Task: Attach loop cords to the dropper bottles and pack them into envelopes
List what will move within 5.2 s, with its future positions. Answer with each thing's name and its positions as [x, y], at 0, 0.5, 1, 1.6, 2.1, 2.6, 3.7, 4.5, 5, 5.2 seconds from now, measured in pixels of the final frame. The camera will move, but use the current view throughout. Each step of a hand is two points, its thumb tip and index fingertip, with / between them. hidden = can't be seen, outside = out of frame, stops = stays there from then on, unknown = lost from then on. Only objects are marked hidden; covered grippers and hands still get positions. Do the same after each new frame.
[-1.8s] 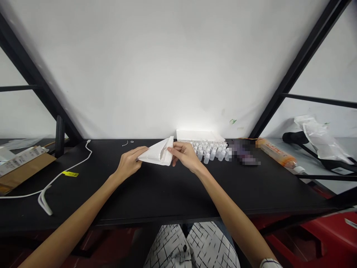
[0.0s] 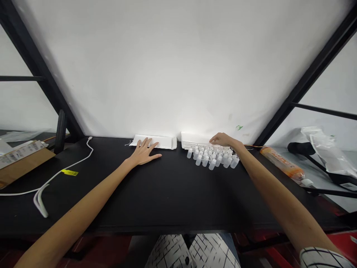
white padded envelope: hidden [201, 137] [202, 136] [143, 171] [141, 169] [141, 169] [140, 169] [136, 146] [144, 130] [150, 138]
small dropper bottle with loop cord: hidden hidden hidden [190, 154] [190, 154] [177, 156] hidden hidden hidden hidden
right hand: [213, 144]/[209, 144] [212, 145]/[209, 144] [216, 133]/[214, 136] [162, 170]/[164, 173] [193, 145]/[192, 143] [182, 151]/[180, 152] [186, 149]/[186, 151] [191, 142]/[189, 145] [215, 135]/[213, 137] [220, 136]/[219, 137]

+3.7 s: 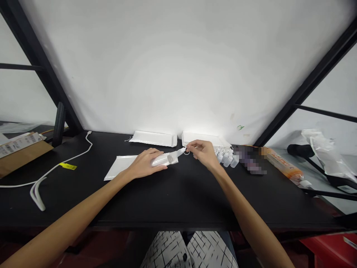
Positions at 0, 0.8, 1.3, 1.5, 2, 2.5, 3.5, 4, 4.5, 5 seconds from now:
white padded envelope: [141, 165] [137, 142] [145, 126] [151, 134] stops
white padded envelope: [205, 136] [205, 136] [205, 136] [205, 136] [205, 136] [208, 127] [145, 155] [145, 162] stops
small dropper bottle with loop cord: hidden hidden hidden hidden hidden hidden [197, 153] [178, 156] hidden hidden
left hand: [167, 167]/[165, 154] [153, 147]/[153, 134] [160, 125]/[161, 113] [166, 138]/[168, 123] [192, 143]/[192, 137] [188, 126]/[186, 128] [163, 164]/[163, 152] [167, 164]/[166, 156] [167, 168]/[168, 158] [166, 170]/[168, 155]
right hand: [188, 146]/[187, 148] [193, 139]/[191, 143] [217, 133]/[215, 135] [221, 134]/[221, 136] [228, 133]/[225, 135] [223, 135]/[220, 138] [202, 140]/[199, 142] [185, 152]/[183, 154] [185, 150]/[182, 147] [196, 145]/[194, 146]

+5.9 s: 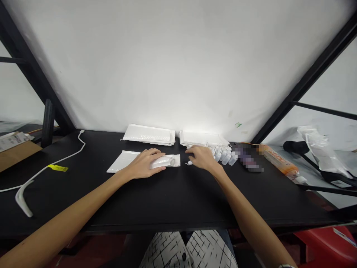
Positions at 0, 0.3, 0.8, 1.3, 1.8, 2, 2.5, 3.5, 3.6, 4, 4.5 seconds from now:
white padded envelope: [143, 161] [142, 161] [146, 158] [150, 152] [148, 150] [129, 126] [150, 130] stops
small dropper bottle with loop cord: [190, 162] [195, 161] [191, 166] [201, 139] hidden hidden hidden hidden hidden hidden hidden
small dropper bottle with loop cord: hidden hidden hidden [199, 161] [199, 161] [199, 161] [197, 161] [193, 164] stops
left hand: [164, 167]/[167, 155] [163, 170]/[167, 157] [155, 161]/[165, 148] [157, 158]/[163, 141] [157, 153]/[161, 138] [137, 122]/[135, 114] [160, 134]/[164, 124] [196, 141]/[196, 139] [196, 137]/[195, 138] [197, 131]/[193, 134] [195, 128]/[192, 133]
right hand: [192, 155]/[186, 153] [200, 161]/[189, 161] [192, 166]/[191, 165] [203, 136]/[200, 135] [189, 144]/[187, 139] [198, 138]/[195, 139] [194, 156]/[190, 157] [193, 166]/[190, 164] stops

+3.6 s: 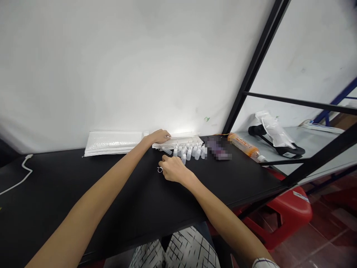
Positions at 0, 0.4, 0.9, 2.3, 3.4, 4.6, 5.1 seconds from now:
white padded envelope: [178, 139] [176, 132] [175, 133] [114, 175] [110, 176] [105, 173] [103, 175]
small dropper bottle with loop cord: [165, 168] [164, 168] [164, 168] [153, 164] hidden hidden hidden
left hand: [169, 138]/[170, 139] [169, 132]/[166, 136] [166, 129]/[165, 135] [143, 173]/[147, 161] [142, 182]/[143, 163] [130, 172]/[139, 156] [131, 173]/[142, 155]
right hand: [166, 168]/[163, 168] [165, 168]/[163, 168] [165, 168]/[163, 167] [156, 160]/[162, 162] [164, 151]/[161, 151] [168, 144]/[168, 144] [178, 145]/[177, 147]

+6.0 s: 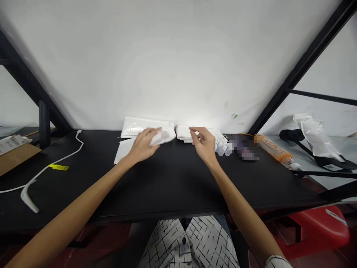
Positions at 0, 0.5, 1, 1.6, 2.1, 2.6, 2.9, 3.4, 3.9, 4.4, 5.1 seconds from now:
white padded envelope: [145, 144] [141, 113] [150, 120] stops
white padded envelope: [196, 132] [196, 132] [196, 132] [196, 132] [196, 132] [200, 131] [201, 126] [179, 124] [157, 156] [155, 160] [156, 159]
small dropper bottle with loop cord: hidden hidden hidden hidden hidden hidden hidden [208, 154] [193, 148] [190, 155] hidden
left hand: [157, 141]/[161, 128] [149, 108]/[147, 101] [163, 122]/[165, 109] [165, 127]/[159, 123] [188, 138]/[190, 135] [191, 129]/[189, 131] [194, 125]/[191, 129] [161, 127]/[163, 127] [172, 167]/[172, 149] [175, 163]/[176, 151] [175, 160]/[176, 150]
right hand: [192, 133]/[188, 130] [196, 134]/[191, 133] [195, 135]/[189, 135] [209, 129]/[202, 128] [216, 127]/[210, 125] [219, 126]/[213, 124] [221, 126]/[215, 124] [207, 148]/[207, 150] [199, 143]/[197, 147] [188, 148]/[194, 154] [213, 140]/[212, 140]

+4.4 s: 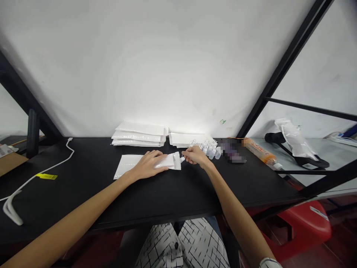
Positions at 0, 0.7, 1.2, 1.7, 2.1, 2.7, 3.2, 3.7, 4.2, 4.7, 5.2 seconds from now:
white padded envelope: [148, 165] [149, 163] [148, 163] [148, 164] [148, 164] [146, 163] [138, 139] [138, 155] [142, 156] stops
white padded envelope: [190, 138] [190, 138] [190, 138] [190, 138] [190, 138] [190, 138] [190, 138] [190, 138] [190, 138] [194, 136] [168, 131]
small dropper bottle with loop cord: hidden hidden hidden [189, 159] [191, 161] [189, 159] [187, 158] [191, 153] [191, 155] [192, 154] [203, 144]
left hand: [167, 167]/[169, 156] [167, 165]/[168, 155] [167, 165]/[168, 155] [167, 166]/[168, 157] [167, 168]/[168, 158] [167, 164]/[168, 156] [144, 136]/[145, 131] [154, 153]/[156, 148] [186, 144]/[184, 140] [183, 136]/[184, 138] [147, 136]/[154, 139]
right hand: [180, 152]/[186, 158] [203, 144]/[202, 144] [199, 144]/[197, 145] [185, 151]/[183, 154] [204, 145]/[204, 148] [175, 162]/[173, 166] [186, 158]/[188, 159] [193, 156]/[193, 156] [191, 160]/[192, 161] [192, 158]/[193, 160] [200, 147]/[197, 144]

